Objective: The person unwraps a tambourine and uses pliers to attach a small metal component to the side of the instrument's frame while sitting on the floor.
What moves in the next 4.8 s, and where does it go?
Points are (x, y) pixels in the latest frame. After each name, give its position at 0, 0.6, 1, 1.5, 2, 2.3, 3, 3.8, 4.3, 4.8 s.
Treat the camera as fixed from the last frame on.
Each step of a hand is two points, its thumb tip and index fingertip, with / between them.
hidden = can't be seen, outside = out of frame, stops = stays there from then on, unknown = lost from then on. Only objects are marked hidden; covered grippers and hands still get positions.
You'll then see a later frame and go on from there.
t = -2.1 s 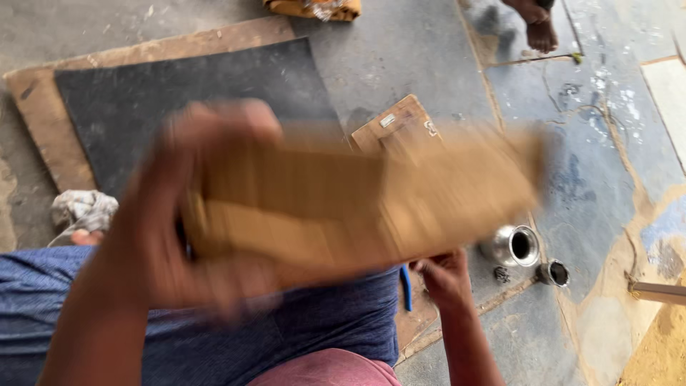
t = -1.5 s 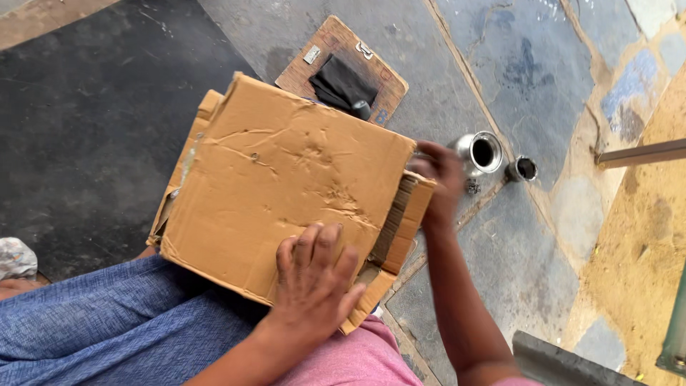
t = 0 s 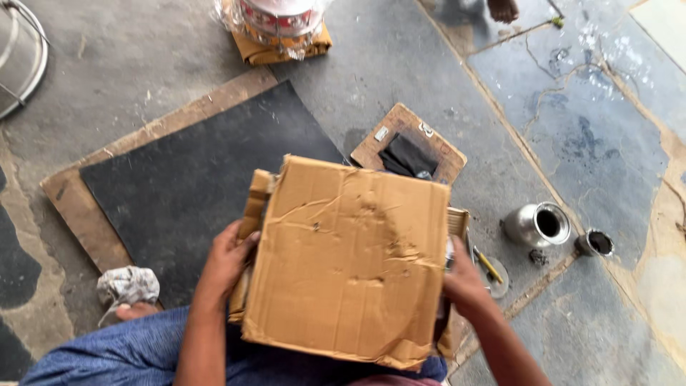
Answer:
brown cardboard box: (348, 257) (272, 230) (275, 109) (326, 104) stops
larger green tambourine in plastic wrap: hidden (473, 215) (494, 198) (357, 170) (247, 200) (241, 199) (292, 110) (279, 100) stops
smaller green tambourine: hidden (481, 222) (502, 202) (363, 176) (259, 199) (257, 193) (248, 219) (236, 254) (246, 267) (312, 202)
crumpled printed newspaper sheet: hidden (472, 235) (497, 212) (365, 187) (243, 224) (234, 227) (459, 155) (204, 249) (209, 276) (221, 283)
clear plastic bag: hidden (481, 222) (502, 202) (363, 176) (259, 199) (257, 193) (248, 219) (236, 254) (246, 267) (321, 196)
left hand: (261, 231)/(265, 219) (186, 234)/(190, 223) (214, 150)/(214, 143) (252, 161)/(267, 158) (202, 221)/(207, 205) (200, 226)/(202, 212) (262, 133)/(258, 129) (193, 258)/(175, 225) (191, 261)/(198, 242) (188, 268)/(187, 251)
right hand: (421, 269)/(426, 243) (526, 237)/(531, 220) (542, 225)/(537, 202) (414, 179)/(412, 158) (261, 218)/(261, 193) (225, 233)/(237, 214) (515, 184)/(512, 165) (268, 314)/(244, 305) (276, 321)/(272, 310) (376, 200)/(371, 186)

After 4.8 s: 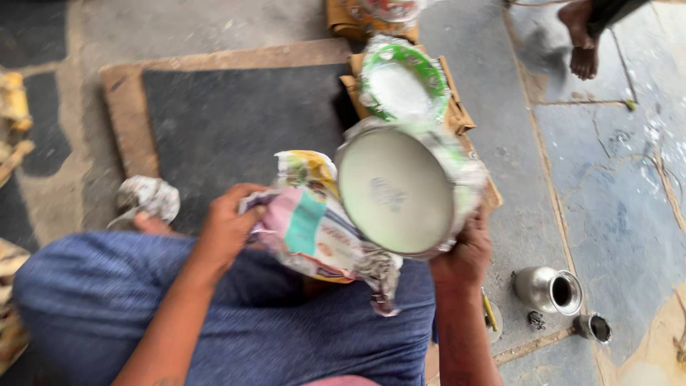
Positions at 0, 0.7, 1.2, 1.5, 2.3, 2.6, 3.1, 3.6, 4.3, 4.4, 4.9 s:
smaller green tambourine: (402, 190) (416, 266) (410, 266) (418, 251) (321, 245) (320, 249) (324, 244) (336, 240) (334, 230) (337, 235) (392, 212)
crumpled printed newspaper sheet: (313, 231) (402, 77) (388, 93) (386, 85) (393, 69) stops
clear plastic bag: (413, 188) (415, 266) (409, 265) (417, 252) (353, 231) (355, 239) (351, 234) (364, 242) (357, 216) (359, 222) (348, 203)
left hand: (265, 208)/(269, 192) (358, 89)/(359, 73) (372, 128)/(394, 103) (389, 123)/(404, 91) (296, 266)/(297, 224) (299, 274)/(313, 230) (310, 270)/(321, 224) (326, 262)/(343, 212) (273, 183)/(277, 181) (276, 189)/(280, 185) (223, 170)/(227, 176)
right hand: (468, 209)/(466, 195) (447, 312)/(449, 308) (425, 318)/(423, 319) (450, 306)/(448, 306) (492, 248)/(505, 237) (422, 251)/(432, 227) (407, 232)/(397, 224) (373, 266)/(365, 220) (387, 239)/(379, 195) (390, 240)/(384, 196) (457, 219)/(436, 198)

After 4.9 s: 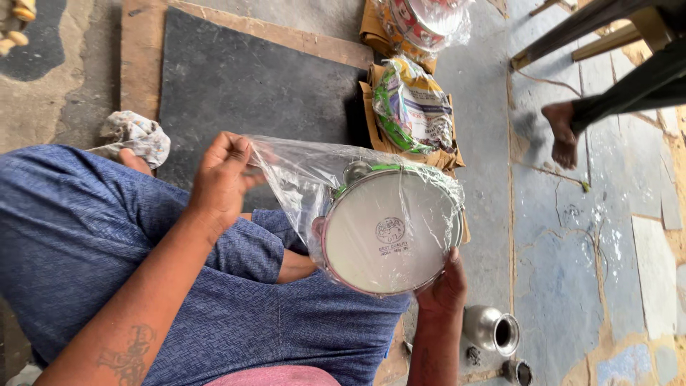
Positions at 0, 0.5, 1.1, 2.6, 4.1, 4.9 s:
smaller green tambourine: (391, 229) (429, 220) (409, 195) (265, 117) (328, 218) (338, 193)
clear plastic bag: (359, 209) (332, 198) (57, 115) (134, 93) stops
small metal drum key: (298, 188) (298, 188) (298, 188) hidden (380, 208) (351, 317)
left hand: (252, 139)/(253, 146) (261, 164)/(263, 164) (9, 125)/outside (174, 78)/(214, 90) (334, 232)/(342, 185) (339, 239)/(334, 164)
right hand: (451, 252)/(435, 228) (471, 248)/(454, 221) (456, 226)/(446, 195) (315, 174)/(314, 165) (372, 217)/(372, 220) (401, 303)/(413, 287)

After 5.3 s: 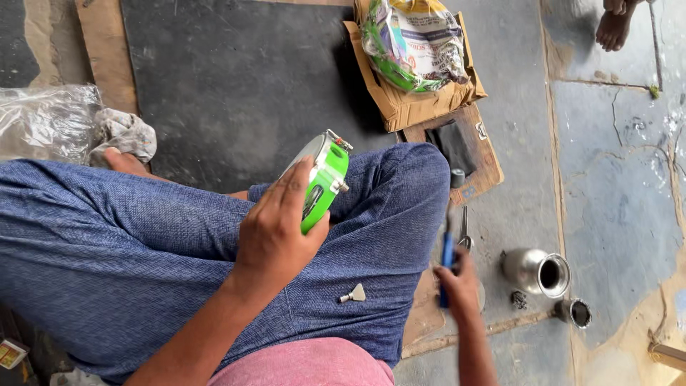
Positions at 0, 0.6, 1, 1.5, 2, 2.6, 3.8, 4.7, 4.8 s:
smaller green tambourine: (318, 182) (315, 184) (316, 187) (301, 205) (320, 203) (305, 203) (307, 225) stops
small metal drum key: (354, 294) (354, 294) (354, 294) (354, 294) (354, 294) (354, 294) (357, 269) (339, 242) (337, 241)
blue-handled pliers: (447, 255) (389, 246) (379, 251) (473, 260) (379, 244) (474, 263) hidden hidden hidden
left hand: (324, 212)/(304, 156) (321, 212)/(307, 154) (317, 216)/(305, 156) (294, 238)/(281, 179) (318, 230)/(307, 171) (297, 233)/(281, 179) (314, 257)/(283, 219) (316, 255)/(281, 213) (315, 255)/(281, 213)
right hand: (430, 273)/(448, 252) (403, 283)/(395, 238) (399, 278)/(382, 246) (439, 290)/(483, 251) (383, 291)/(379, 255) (438, 288)/(480, 252) (363, 279)/(355, 270) (337, 247)/(341, 239) (335, 247)/(340, 236)

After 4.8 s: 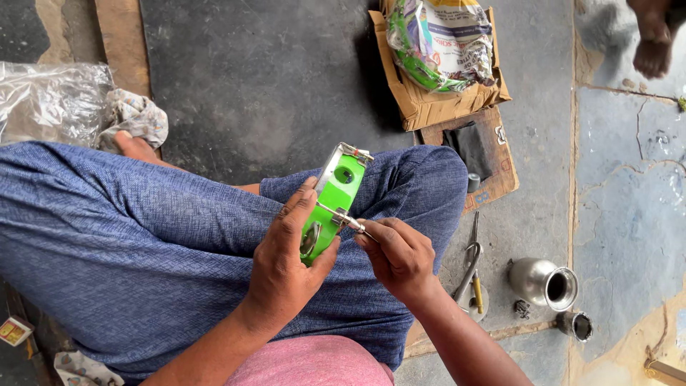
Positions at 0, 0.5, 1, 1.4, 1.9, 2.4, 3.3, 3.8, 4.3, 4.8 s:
small metal drum key: (360, 228) (361, 228) (361, 230) (362, 243) (360, 242) (361, 237) (324, 292) (381, 225) (373, 242) (363, 285)
left hand: (337, 240)/(310, 194) (338, 241)/(312, 196) (333, 241)/(306, 197) (332, 245)/(311, 203) (334, 246)/(310, 203) (335, 245)/(313, 203) (332, 231)/(317, 165) (339, 242)/(313, 180) (345, 247)/(317, 182) (349, 254)/(336, 193)
right hand: (357, 234)/(364, 224) (363, 233)/(366, 219) (372, 229)/(362, 237) (376, 225)/(365, 244) (375, 231)/(355, 245) (371, 231)/(366, 248) (334, 294)/(335, 315) (385, 234)/(372, 233) (381, 251)/(380, 249) (355, 242)/(368, 214)

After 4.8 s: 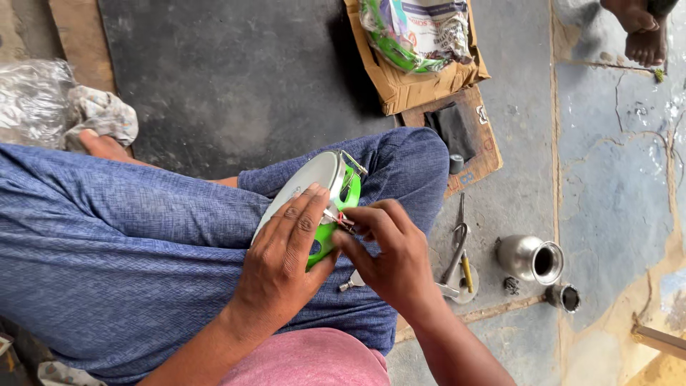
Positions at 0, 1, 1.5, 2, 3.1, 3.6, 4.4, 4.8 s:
smaller green tambourine: (313, 209) (337, 189) hidden hidden (297, 204) (299, 194) (301, 199) (302, 201)
small metal drum key: (353, 282) hidden hidden hidden (322, 226) (317, 224) (318, 229) (319, 231)
left hand: (337, 250)/(321, 190) (338, 228)/(331, 189) unknown
right hand: (343, 238)/(355, 209) (340, 230)/(339, 211) (334, 296)/(332, 280) (338, 294)/(338, 286) (324, 236)/(337, 233) (325, 223)/(323, 241) (297, 233)/(292, 201) (324, 233)/(324, 242)

